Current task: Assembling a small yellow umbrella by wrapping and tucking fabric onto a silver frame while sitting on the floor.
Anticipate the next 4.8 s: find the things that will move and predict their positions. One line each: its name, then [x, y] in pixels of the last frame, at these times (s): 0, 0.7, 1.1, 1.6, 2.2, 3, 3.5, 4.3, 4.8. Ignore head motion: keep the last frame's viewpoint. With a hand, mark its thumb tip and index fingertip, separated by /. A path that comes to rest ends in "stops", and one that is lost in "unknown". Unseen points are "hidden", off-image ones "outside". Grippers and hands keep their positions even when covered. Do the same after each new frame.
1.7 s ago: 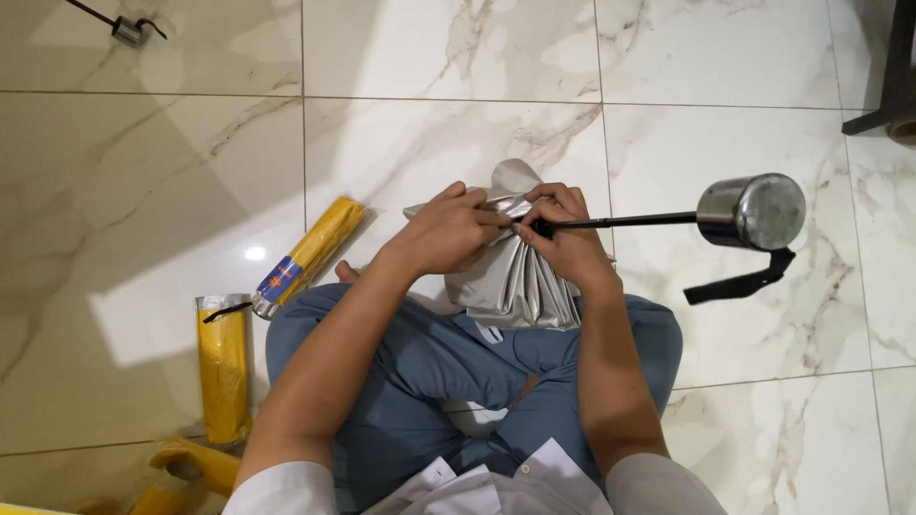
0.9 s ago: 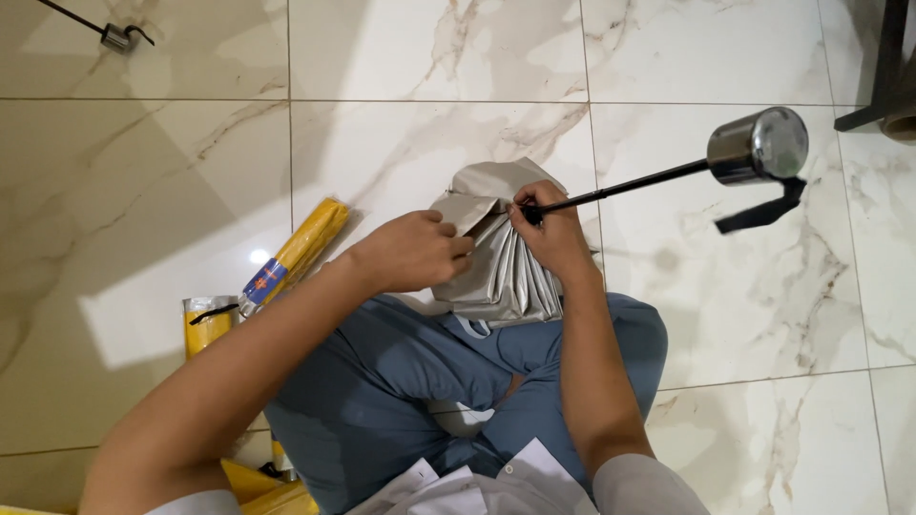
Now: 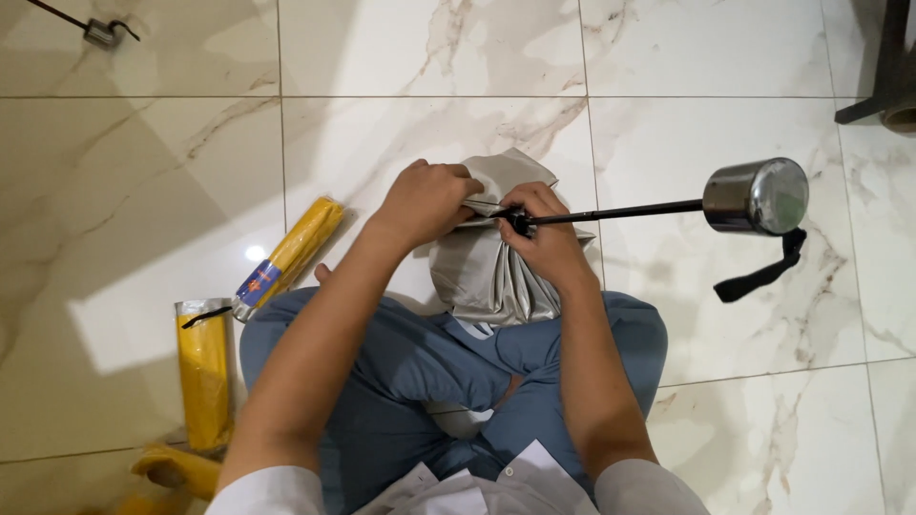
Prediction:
yellow and silver folding umbrella: [507, 237] [498, 225] [500, 227] [501, 226] [495, 225] [494, 224] [495, 224] [502, 222] [505, 221]
left hand: [467, 213]/[476, 194] [485, 211]/[493, 204] [488, 203]/[495, 194] [493, 206]/[493, 203] [485, 189]/[512, 183] [491, 187]/[488, 188] [470, 192]/[503, 183] [485, 205]/[488, 198] [489, 206]/[497, 198]

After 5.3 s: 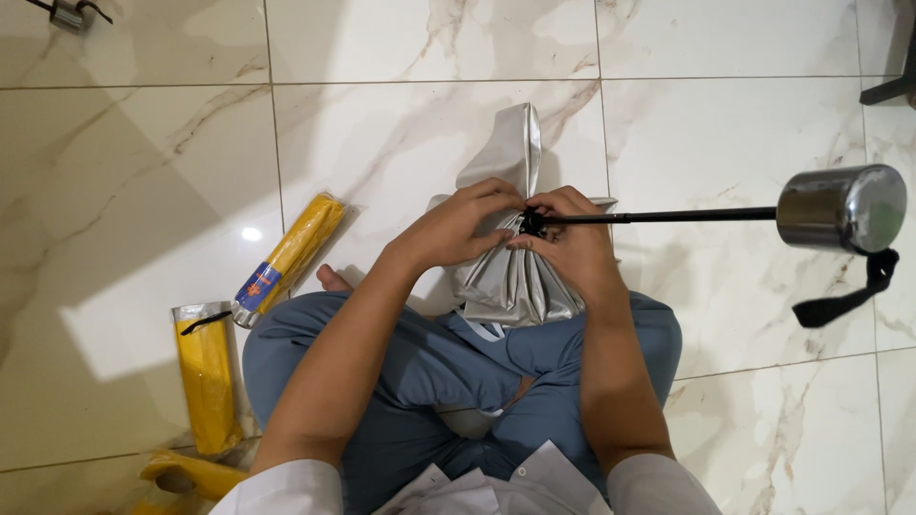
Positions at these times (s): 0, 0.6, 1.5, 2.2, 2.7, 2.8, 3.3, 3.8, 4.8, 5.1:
yellow and silver folding umbrella: [524, 229] [522, 227] [522, 220] [522, 216] [525, 215] [529, 213] [533, 211] [535, 211] [589, 172] [585, 198]
left hand: [511, 235]/[528, 208] [512, 229]/[528, 203] [499, 213]/[512, 211] [502, 214]/[512, 209] [506, 238]/[504, 220] [511, 245]/[509, 227] [527, 264]/[528, 244] [529, 270]/[530, 255] [428, 151]/[415, 141] [513, 267]/[512, 207]
right hand: [507, 240]/[529, 203] [519, 234]/[526, 200] [517, 225]/[546, 184] [513, 215]/[525, 185] [518, 190]/[536, 192] [526, 189]/[540, 194] [541, 194]/[552, 200] [541, 192]/[558, 201] [639, 180]/[639, 186] [625, 203]/[625, 208]

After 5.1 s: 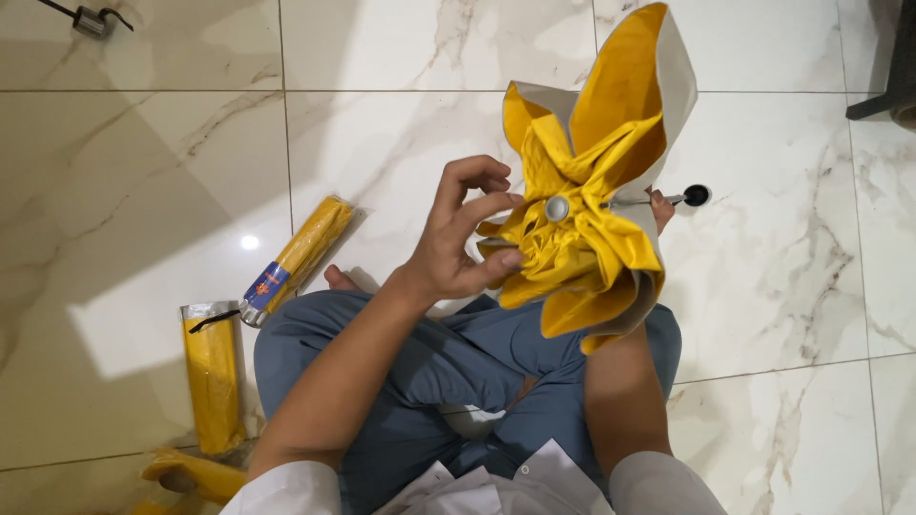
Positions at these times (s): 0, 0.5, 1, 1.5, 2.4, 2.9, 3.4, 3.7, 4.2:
yellow and silver folding umbrella: [590, 197] [588, 211] [578, 196] [574, 188] [570, 166] [563, 183] [561, 184] [567, 190] [577, 185]
left hand: [525, 256]/[524, 199] [536, 284]/[535, 233] [515, 226]/[514, 208] [506, 218]/[506, 216] [502, 231]/[499, 217] [483, 207]/[493, 188] [493, 226]/[491, 203] [506, 253]/[509, 223] [495, 246]/[503, 222]
right hand: [626, 206]/[626, 211] [620, 197]/[620, 202] [626, 194]/[624, 197] [628, 196]/[626, 199] [624, 192]/[620, 194] [628, 192]/[622, 194] [634, 194]/[632, 196] [642, 192]/[636, 197] [650, 197]/[645, 204]

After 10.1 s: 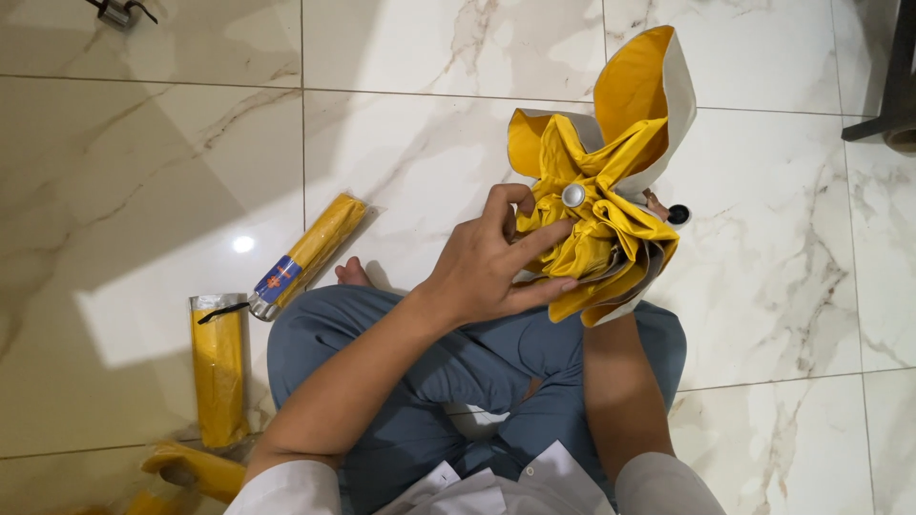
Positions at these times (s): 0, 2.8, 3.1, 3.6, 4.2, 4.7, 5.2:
yellow and silver folding umbrella: [601, 200] [587, 178] [592, 189] [587, 196] [585, 207] [574, 220] [572, 220]
left hand: [572, 282]/[570, 223] [486, 194]/[498, 165] [512, 213]/[528, 170] [512, 234]/[535, 197] [514, 243]/[532, 194] [498, 209]/[512, 171] [482, 190]/[503, 175]

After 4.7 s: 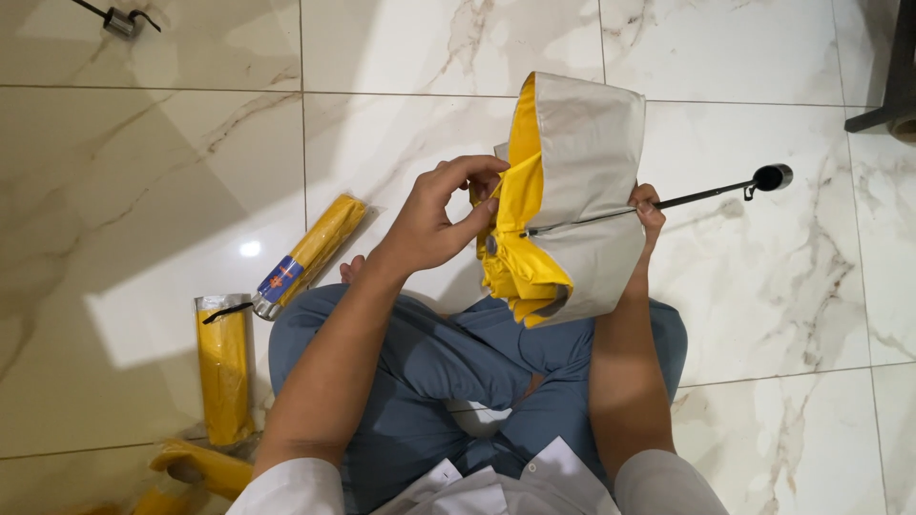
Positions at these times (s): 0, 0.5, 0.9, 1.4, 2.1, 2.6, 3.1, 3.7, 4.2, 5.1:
yellow and silver folding umbrella: [572, 215] [571, 215] [571, 214] [536, 222] [542, 206] [532, 172] [454, 143] [444, 141] [436, 146] [436, 146]
left hand: [495, 203]/[508, 165] [479, 185]/[499, 170] [469, 188]/[492, 186] [513, 239]/[523, 222] [536, 245]/[530, 202] [523, 212]/[513, 193] [401, 125]/[407, 120] [351, 136]/[392, 114] [326, 138]/[383, 107] [323, 131]/[381, 107]
right hand: [652, 215]/[646, 216] [652, 218]/[647, 219] [639, 210]/[634, 212] [541, 225]/[547, 222] [510, 218]/[527, 201] [481, 220]/[492, 188] [570, 214]/[598, 187] [493, 265]/[535, 229] [487, 257]/[508, 235] [482, 245]/[496, 228]

